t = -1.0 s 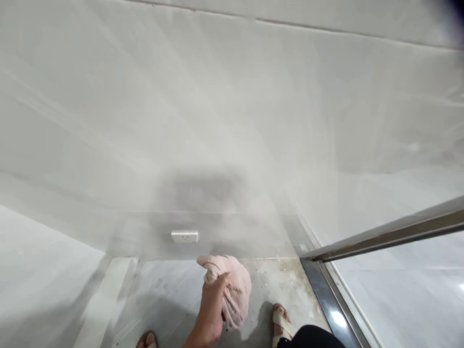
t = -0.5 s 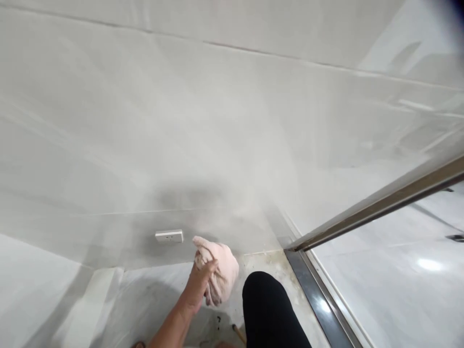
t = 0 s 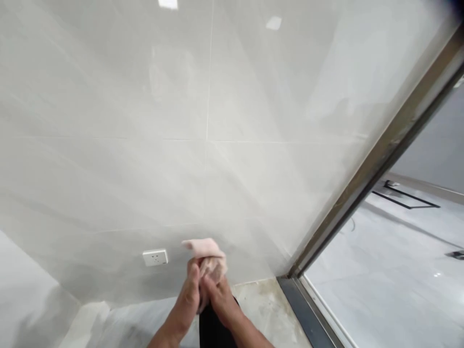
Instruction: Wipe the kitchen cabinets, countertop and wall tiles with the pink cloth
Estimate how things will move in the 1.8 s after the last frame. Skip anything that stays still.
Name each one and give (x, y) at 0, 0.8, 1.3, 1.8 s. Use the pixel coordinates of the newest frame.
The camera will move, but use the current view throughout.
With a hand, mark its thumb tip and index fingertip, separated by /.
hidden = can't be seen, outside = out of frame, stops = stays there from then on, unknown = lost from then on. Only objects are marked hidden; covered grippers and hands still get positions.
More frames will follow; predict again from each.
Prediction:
pink cloth: (208, 263) (215, 222) (236, 167) (349, 167)
left hand: (194, 262)/(204, 259) (154, 289)/(155, 287) (192, 202)/(192, 186) (171, 155)/(178, 129)
right hand: (208, 276)/(204, 259) (205, 229)/(198, 224) (223, 182)/(220, 162) (336, 165)/(356, 168)

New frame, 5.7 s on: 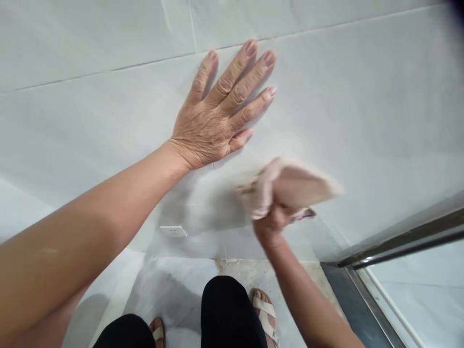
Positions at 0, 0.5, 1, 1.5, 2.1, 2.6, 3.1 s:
pink cloth: (286, 190) (238, 250) (226, 234) outside (167, 219) (44, 125) (112, 202)
left hand: (252, 126)/(260, 89) (236, 123)/(253, 103) (238, 280)/(218, 204) (133, 66)/(109, 36) (152, 224)/(154, 220) (46, 156)/(12, 142) (117, 182)/(74, 185)
right hand: (249, 204)/(249, 195) (238, 249)/(232, 242) (231, 226)/(226, 207) (152, 30)/outside (164, 215)/(152, 213) unknown

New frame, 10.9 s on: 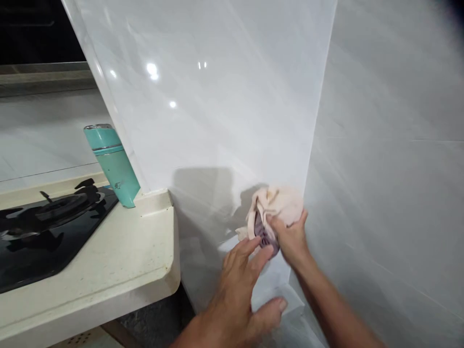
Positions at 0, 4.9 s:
pink cloth: (273, 215) (246, 256)
left hand: (277, 304)/(270, 252) (243, 251)/(244, 249)
right hand: (268, 214)/(290, 197) (257, 346)/(247, 347)

